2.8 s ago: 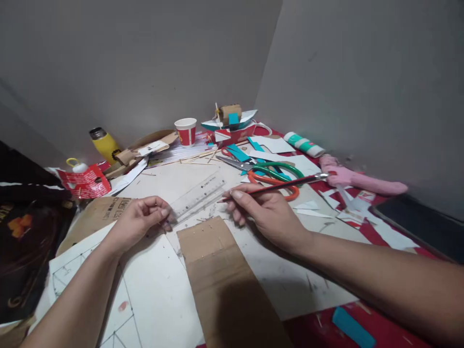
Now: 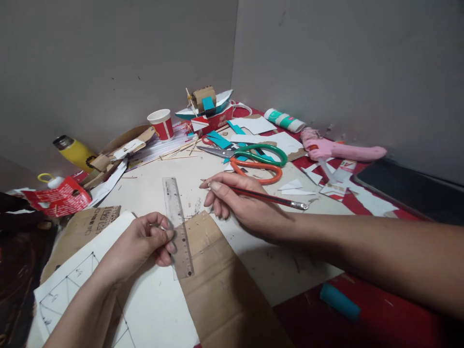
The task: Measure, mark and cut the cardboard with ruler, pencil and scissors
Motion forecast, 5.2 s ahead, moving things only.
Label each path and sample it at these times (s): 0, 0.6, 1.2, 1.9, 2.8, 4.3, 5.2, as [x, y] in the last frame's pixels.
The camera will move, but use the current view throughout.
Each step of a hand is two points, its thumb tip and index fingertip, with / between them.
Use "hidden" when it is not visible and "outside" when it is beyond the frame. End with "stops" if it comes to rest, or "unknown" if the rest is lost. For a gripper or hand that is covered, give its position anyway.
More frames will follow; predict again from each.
red and black pencil: [254, 194] [255, 195] [255, 198] [255, 202] [256, 204] [247, 205] [248, 204]
left hand: [182, 230]/[169, 232] [188, 232]/[172, 236] [183, 229]/[189, 207] [180, 231]/[188, 201] [181, 231]/[185, 204] unknown
right hand: [207, 183]/[201, 190] [209, 184]/[204, 192] [210, 186]/[203, 193] [209, 188]/[203, 197] [211, 190]/[199, 187] [208, 206]/[200, 209] [207, 207]/[198, 210]

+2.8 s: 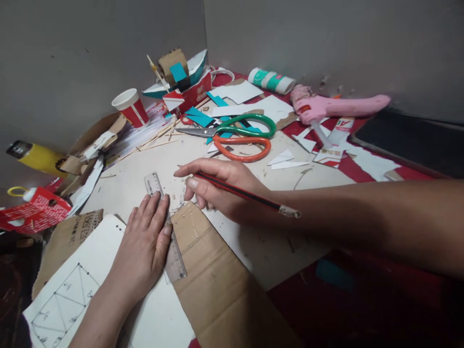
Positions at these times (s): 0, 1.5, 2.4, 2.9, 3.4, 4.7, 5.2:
red and black pencil: [239, 190] [229, 193] [230, 192] [230, 192] [233, 205] [221, 209] [212, 209]
right hand: [187, 183]/[175, 181] [185, 201]/[177, 206] [184, 203]/[176, 208] [184, 203]/[177, 207] [188, 216]/[177, 223] [187, 222]/[182, 229] [184, 218]/[183, 228]

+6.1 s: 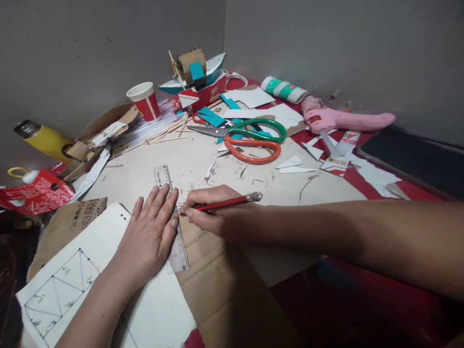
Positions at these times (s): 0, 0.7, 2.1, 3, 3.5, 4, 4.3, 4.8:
red and black pencil: [219, 204] [225, 216] [234, 212] [221, 208] [225, 214] [228, 220] [229, 222] [229, 226]
right hand: [191, 214]/[193, 224] [192, 226]/[204, 235] [197, 224]/[207, 234] [191, 215]/[192, 223] [193, 225]/[201, 234] [200, 234]/[209, 239] [202, 237]/[213, 243] [203, 240]/[214, 247]

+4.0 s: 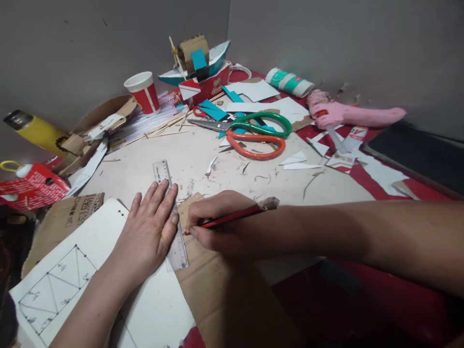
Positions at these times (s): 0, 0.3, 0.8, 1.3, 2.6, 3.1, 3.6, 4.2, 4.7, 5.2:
clear plastic ruler: [174, 214] [172, 214] [169, 214] [166, 215] [130, 214] [112, 203] [143, 210] [162, 211] [163, 214] [179, 217]
red and black pencil: [230, 217] [231, 220] [231, 223] [251, 193] [254, 178] [252, 198] [240, 217] [242, 214] [242, 215] [239, 196]
right hand: [201, 232]/[210, 237] [203, 235]/[214, 241] [203, 237]/[215, 246] [197, 200]/[191, 211] [201, 166]/[188, 176] [196, 184]/[190, 190] [186, 232]/[177, 216] [194, 217]/[178, 204] [195, 218]/[179, 206] [190, 219]/[176, 199]

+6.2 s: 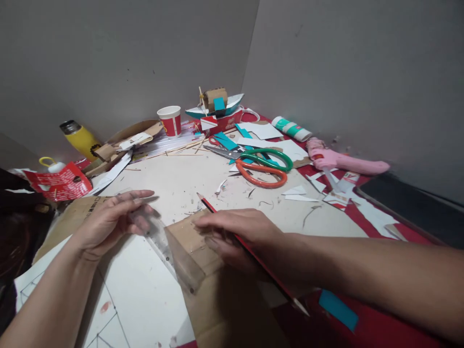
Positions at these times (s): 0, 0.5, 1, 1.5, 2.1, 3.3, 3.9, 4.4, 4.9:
clear plastic ruler: [168, 246] [158, 232] [164, 230] [154, 230] [157, 229] [161, 230] [157, 229] [159, 224] [158, 224]
red and black pencil: [250, 252] [238, 242] [237, 242] [234, 240] [233, 239] [228, 235] [224, 235] [231, 237] [230, 237]
left hand: [147, 203]/[153, 194] [145, 202]/[133, 187] [164, 245]/[167, 206] [159, 245]/[153, 210] [156, 243]/[153, 210] [181, 241]/[173, 216] [190, 281]/[173, 235] [176, 268]/[179, 231] [177, 267]/[175, 232]
right hand: [213, 242]/[194, 234] [207, 231]/[197, 231] [207, 230]/[194, 228] [208, 228]/[194, 227] [208, 228]/[195, 226] [205, 228]/[192, 226] [206, 229]/[191, 223] [207, 226]/[194, 223] [208, 227]/[195, 223]

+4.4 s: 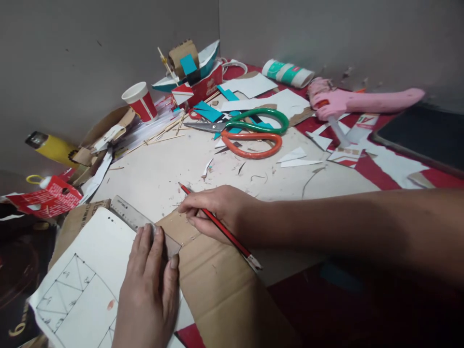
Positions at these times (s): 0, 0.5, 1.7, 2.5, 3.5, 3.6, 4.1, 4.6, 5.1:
clear plastic ruler: [145, 225] [146, 225] [147, 224] [144, 227] [137, 235] stops
red and black pencil: [219, 225] [219, 225] [217, 224] [219, 212] [183, 209] [184, 214] stops
right hand: [192, 219]/[180, 217] [194, 219]/[181, 217] [191, 219]/[181, 216] [189, 205]/[171, 196] [156, 234]/[160, 230] [157, 234]/[160, 233] [160, 230]/[161, 234] [160, 229]/[160, 234] [163, 231]/[167, 238]

